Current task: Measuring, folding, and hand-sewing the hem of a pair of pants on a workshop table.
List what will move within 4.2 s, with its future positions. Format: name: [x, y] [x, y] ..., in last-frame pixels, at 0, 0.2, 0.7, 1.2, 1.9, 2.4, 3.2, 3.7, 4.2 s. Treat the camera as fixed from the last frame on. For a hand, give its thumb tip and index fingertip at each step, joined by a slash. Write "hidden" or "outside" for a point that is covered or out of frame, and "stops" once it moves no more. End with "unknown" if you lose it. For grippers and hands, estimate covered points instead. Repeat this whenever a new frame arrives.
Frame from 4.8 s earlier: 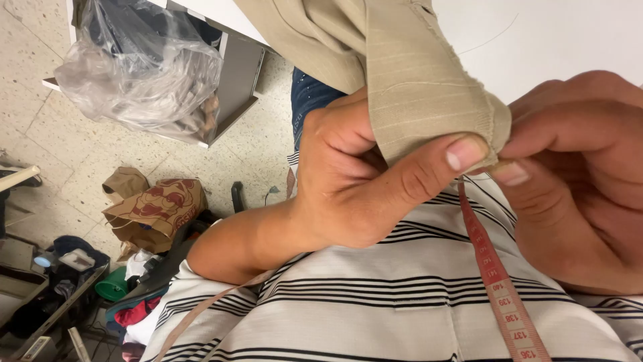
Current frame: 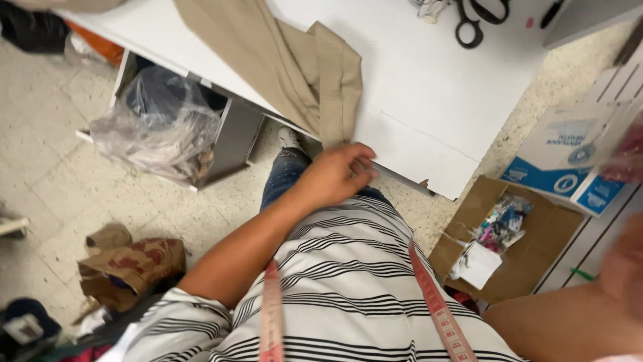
beige pants: [291, 65] [291, 65] [299, 60] [287, 42] [267, 29] [272, 45] [272, 50] [267, 48] [266, 49]
left hand: [372, 174]/[372, 160] [371, 173]/[370, 154] [344, 84]/[339, 77] [337, 91]/[347, 93] [323, 88]/[327, 74] [316, 82]/[321, 73] [306, 77]/[314, 80] [305, 82]/[311, 82] [305, 84]/[310, 88]
right hand: outside [490, 175]/[490, 171] [392, 154]/[386, 159] [361, 86]/[359, 91] [351, 100]/[352, 99] [342, 101]/[350, 96] [340, 104]/[349, 101] stops

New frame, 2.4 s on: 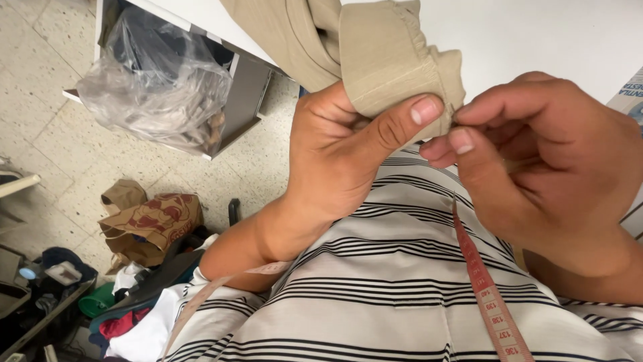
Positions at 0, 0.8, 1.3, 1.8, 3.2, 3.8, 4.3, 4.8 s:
beige pants: [367, 55] [371, 67] [364, 68] stops
sewing needle with thread: [454, 123] [447, 129] [455, 135] [448, 138] [452, 129] [451, 126] stops
left hand: [429, 111]/[433, 90] [428, 117]/[432, 113] [421, 121]/[426, 116] [423, 126]/[425, 129] [431, 128]/[427, 118] [435, 135]/[434, 120] [433, 129]/[430, 111] [434, 127]/[434, 113]
right hand: [451, 126]/[468, 119] [445, 127]/[461, 124] [466, 139]/[473, 129] [459, 139]/[465, 131] [459, 133]/[473, 125] [459, 131]/[469, 122] [452, 119]/[465, 115] [461, 125]/[471, 119]

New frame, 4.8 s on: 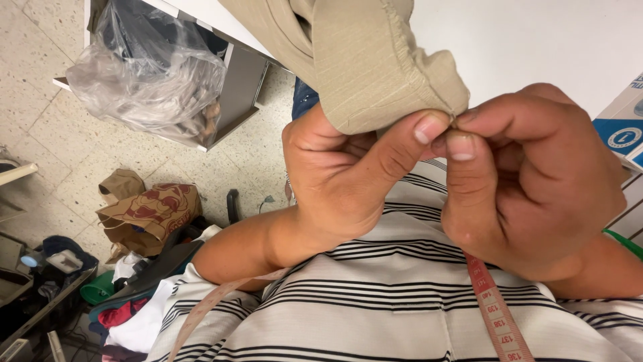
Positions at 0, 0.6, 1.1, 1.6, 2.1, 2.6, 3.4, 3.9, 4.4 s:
beige pants: [354, 60] [354, 61] [357, 62] [358, 61] [358, 59] [367, 66] [375, 67] stops
sewing needle with thread: [453, 123] [454, 125] [458, 128] [458, 127] [454, 114] [461, 131] [465, 133] [465, 139] [464, 139]
left hand: [431, 130]/[431, 114] [433, 133]/[431, 117] [438, 138]/[432, 118] [439, 139]/[436, 116] [429, 128]/[433, 109] [436, 138]/[407, 82] [441, 139]/[416, 82] [440, 144]/[413, 87] [441, 146]/[419, 93]
right hand: [462, 125]/[473, 119] [463, 127]/[474, 120] [461, 130]/[476, 122] [464, 129]/[479, 120] [459, 121]/[477, 104] [467, 139]/[469, 123] [466, 145]/[475, 122] [468, 152]/[474, 125] [461, 149]/[458, 137]

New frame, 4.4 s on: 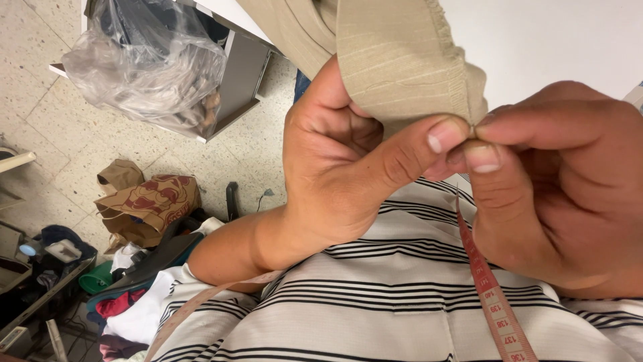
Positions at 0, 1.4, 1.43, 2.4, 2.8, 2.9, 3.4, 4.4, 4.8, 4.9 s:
left hand: [452, 138]/[430, 82] [459, 137]/[442, 104] [458, 134]/[445, 107] [441, 137]/[431, 108] [444, 131]/[437, 112] [444, 130]/[433, 113] [442, 124]/[434, 117] [446, 114]/[438, 120] [442, 117]/[432, 121] [442, 115]/[432, 119]
right hand: [471, 143]/[467, 131] [478, 130]/[492, 117] [475, 127]/[489, 114] [473, 140]/[481, 120] [474, 143]/[480, 122] [474, 140]/[481, 122] [477, 135]/[483, 121] [479, 129]/[482, 113] [479, 127]/[476, 116] [480, 128]/[475, 117]

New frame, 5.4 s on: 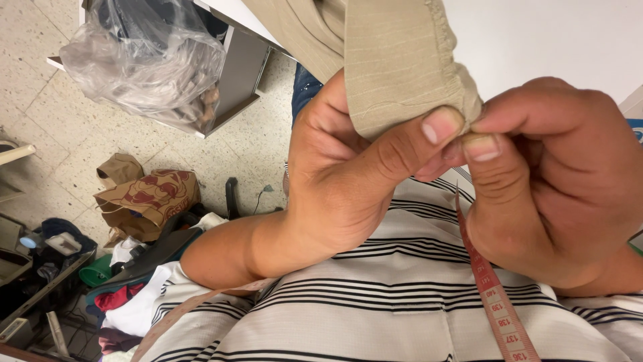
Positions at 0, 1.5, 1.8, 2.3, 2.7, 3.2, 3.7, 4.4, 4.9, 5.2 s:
sewing needle with thread: [469, 129] [471, 139] [472, 138] [473, 139] [477, 141] [475, 142] [476, 143] [474, 135] [476, 138] [478, 146]
left hand: [446, 124]/[428, 124] [446, 128]/[431, 130] [443, 126]/[431, 130] [444, 126]/[432, 132] [447, 132]/[434, 132] [442, 136]/[435, 122] [448, 140]/[447, 132] [450, 131]/[446, 129] [456, 137]/[447, 137] [455, 145]/[448, 138]
right hand: [478, 134]/[477, 122] [485, 142]/[484, 128] [479, 147]/[477, 129] [483, 144]/[481, 128] [479, 148]/[473, 140] [480, 149]/[478, 137] [487, 147]/[484, 135] [482, 144]/[485, 126] [483, 153]/[483, 130] [482, 160]/[475, 148]

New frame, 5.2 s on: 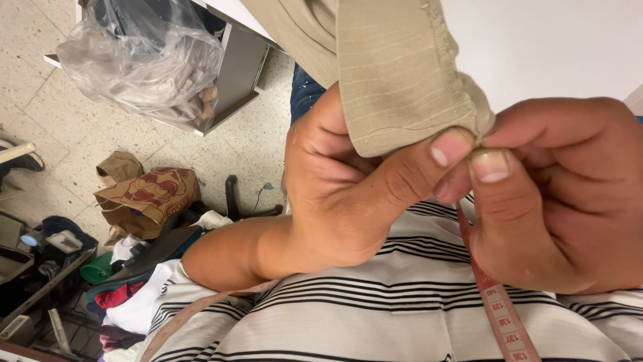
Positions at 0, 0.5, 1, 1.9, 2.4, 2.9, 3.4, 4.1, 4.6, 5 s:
beige pants: [382, 68] [380, 72] [379, 74] [381, 70] [384, 70] [388, 73] [379, 70] [371, 70] [384, 58] [386, 54]
sewing needle with thread: [479, 145] [477, 149] [477, 153] [472, 149] [475, 149] [475, 153] [471, 154] [470, 141] [474, 130] [474, 133]
left hand: [456, 146]/[448, 139] [450, 148]/[441, 143] [448, 157]/[439, 148] [453, 155]/[438, 112] [443, 157]/[410, 115] [453, 159]/[415, 125] [440, 151]/[420, 127] [446, 154]/[421, 127] [448, 137]/[393, 63] [445, 135]/[389, 59]
right hand: [483, 159]/[476, 147] [480, 160]/[465, 158] [482, 166]/[474, 153] [463, 156]/[465, 157] [467, 151]/[454, 151] [468, 162]/[444, 156] [466, 155]/[467, 143] [471, 144]/[487, 123] [465, 137]/[461, 137] [475, 140]/[469, 128]

